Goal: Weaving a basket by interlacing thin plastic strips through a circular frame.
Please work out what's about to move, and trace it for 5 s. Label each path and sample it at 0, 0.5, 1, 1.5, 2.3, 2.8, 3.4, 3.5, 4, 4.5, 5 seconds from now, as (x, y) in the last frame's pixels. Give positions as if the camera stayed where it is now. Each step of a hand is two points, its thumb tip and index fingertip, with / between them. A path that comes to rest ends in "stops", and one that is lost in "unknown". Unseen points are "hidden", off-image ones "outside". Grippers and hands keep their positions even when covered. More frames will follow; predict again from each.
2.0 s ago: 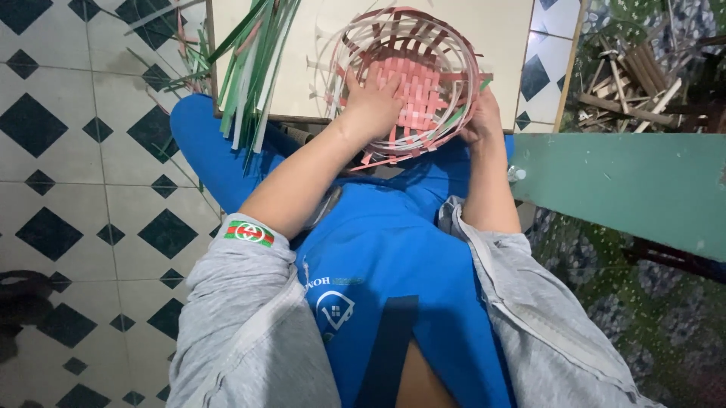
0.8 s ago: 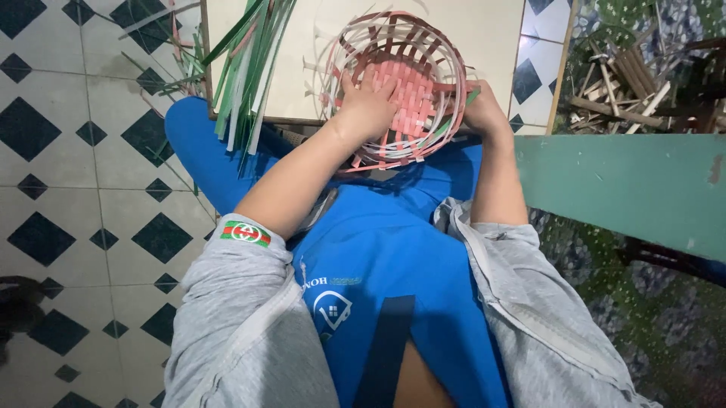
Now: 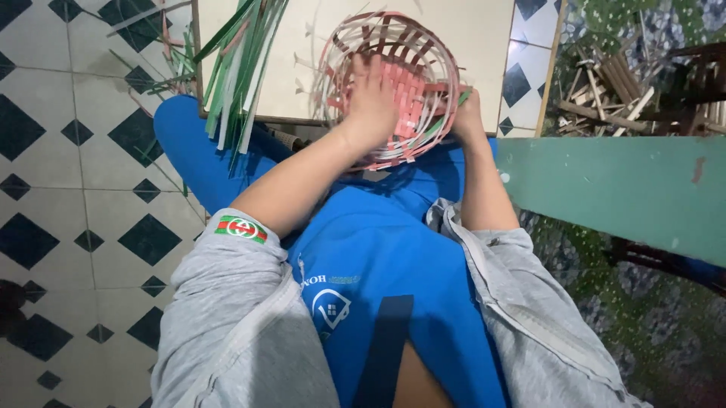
pink and white woven basket: (389, 90) (378, 94) (378, 95) (384, 92) (391, 94) (383, 111) (396, 88) (390, 88) (380, 85) (374, 75) (380, 73)
left hand: (389, 125)/(397, 94) (394, 111)/(415, 87) (405, 113)/(412, 96) (403, 109)/(415, 90) (412, 106)/(415, 81) (316, 124)/(312, 105) (355, 79)/(329, 14) (347, 74)/(326, 8) (394, 108)/(395, 107) (367, 130)/(385, 108) (373, 127)/(394, 94)
right hand: (429, 95)/(430, 94) (420, 102)/(432, 106) (412, 109)/(424, 109) (426, 98)/(430, 98) (468, 106)/(475, 95) (445, 109)/(469, 78) (453, 121)/(461, 104) (455, 124)/(462, 109) (406, 57)/(404, 43) (377, 35)/(372, 22) (370, 37)/(351, 18)

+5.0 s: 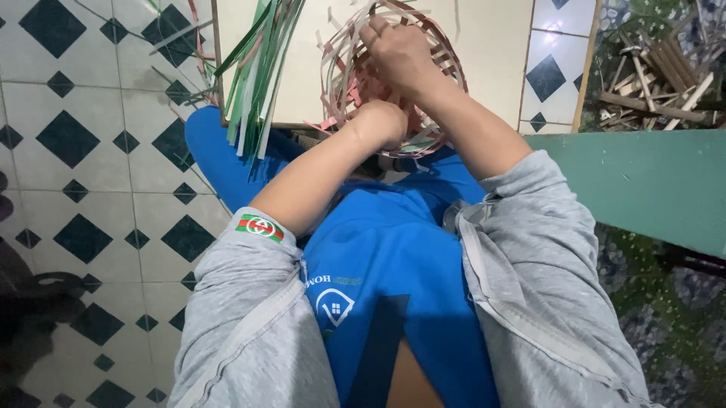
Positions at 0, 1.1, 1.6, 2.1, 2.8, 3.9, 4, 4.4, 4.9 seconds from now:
left hand: (388, 131)/(409, 97) (389, 132)/(417, 118) (401, 108)/(418, 82) (380, 117)/(413, 85) (381, 115)/(410, 84) (378, 116)/(406, 80) (378, 116)/(406, 77) (382, 118)/(407, 83) (384, 120)/(411, 81)
right hand: (384, 42)/(364, 26) (509, 50)/(512, 42) (461, 47)/(461, 46) (434, 42)/(436, 34) (420, 44)/(421, 44) (428, 37)/(436, 37) (428, 40)/(440, 34) (417, 31)/(428, 49) (417, 47)/(431, 51)

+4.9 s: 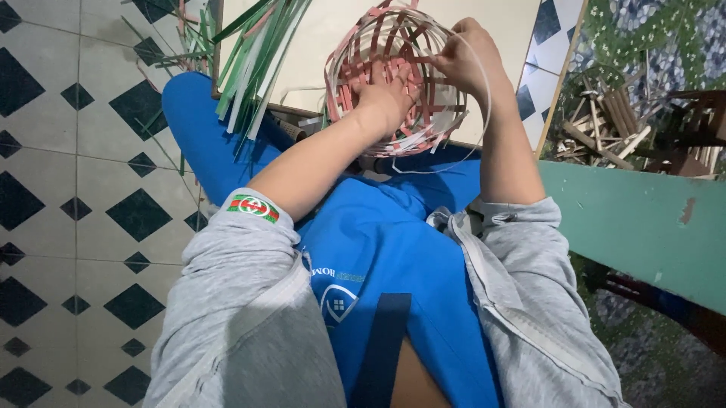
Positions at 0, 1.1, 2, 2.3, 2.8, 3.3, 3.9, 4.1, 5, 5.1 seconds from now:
left hand: (387, 121)/(418, 87) (386, 116)/(422, 88) (387, 122)/(423, 87) (442, 109)/(418, 76) (436, 107)/(421, 85) (441, 112)/(435, 66) (426, 121)/(421, 84) (427, 122)/(423, 91) (430, 128)/(419, 98) (430, 127)/(419, 97)
right hand: (430, 55)/(443, 61) (448, 49)/(456, 62) (445, 48)/(450, 58) (444, 51)/(448, 61) (443, 46)/(449, 49) (455, 42)/(459, 36) (440, 103)/(432, 96) (438, 103)/(440, 101) (435, 88)/(438, 88) (436, 88)/(438, 87)

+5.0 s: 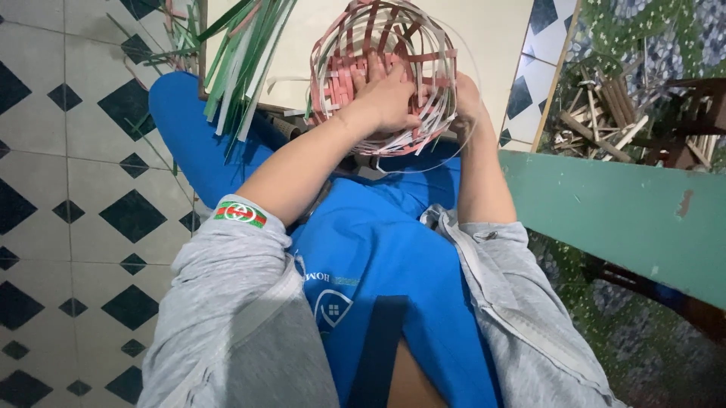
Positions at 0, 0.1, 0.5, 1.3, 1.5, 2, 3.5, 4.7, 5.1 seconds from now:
left hand: (423, 124)/(412, 93) (423, 123)/(412, 92) (421, 122)/(425, 74) (398, 130)/(434, 89) (394, 129)/(434, 86) (401, 133)/(428, 87) (397, 133)/(421, 90) (394, 137)/(437, 90) (390, 133)/(433, 92)
right hand: (428, 82)/(431, 82) (429, 82)/(431, 81) (456, 82)/(461, 74) (454, 82)/(451, 79) (434, 96)/(440, 81) (423, 107)/(427, 85) (430, 82)/(446, 31) (449, 85)/(438, 59) (445, 62)/(446, 58)

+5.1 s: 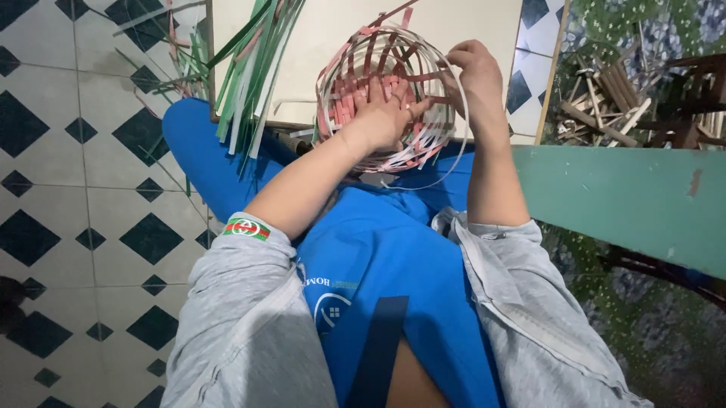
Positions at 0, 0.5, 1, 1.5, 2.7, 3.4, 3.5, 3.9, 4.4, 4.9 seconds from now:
left hand: (392, 141)/(431, 97) (384, 133)/(427, 99) (386, 135)/(424, 102) (390, 136)/(426, 98) (402, 145)/(434, 92) (405, 146)/(421, 101) stops
right hand: (440, 68)/(441, 64) (438, 66)/(431, 53) (435, 67)/(429, 50) (446, 66)/(432, 63) (434, 56)/(433, 57) (424, 99)/(436, 54) (425, 99)/(436, 54) (428, 97)/(438, 64) (432, 87)/(431, 73) (437, 78)/(425, 66)

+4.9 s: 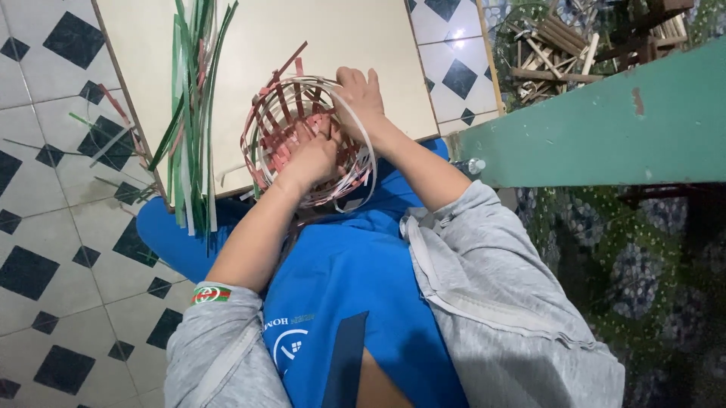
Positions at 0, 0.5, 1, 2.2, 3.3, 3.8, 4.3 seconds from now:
left hand: (344, 171)/(341, 128) (339, 177)/(337, 138) (340, 177)/(337, 139) (335, 178)/(326, 157) (350, 169)/(346, 119) stops
right hand: (351, 105)/(338, 99) (338, 112)/(346, 114) (332, 114)/(334, 104) (321, 105)/(324, 111) (343, 94)/(347, 91) (349, 89)/(342, 93) (337, 116)/(338, 119)

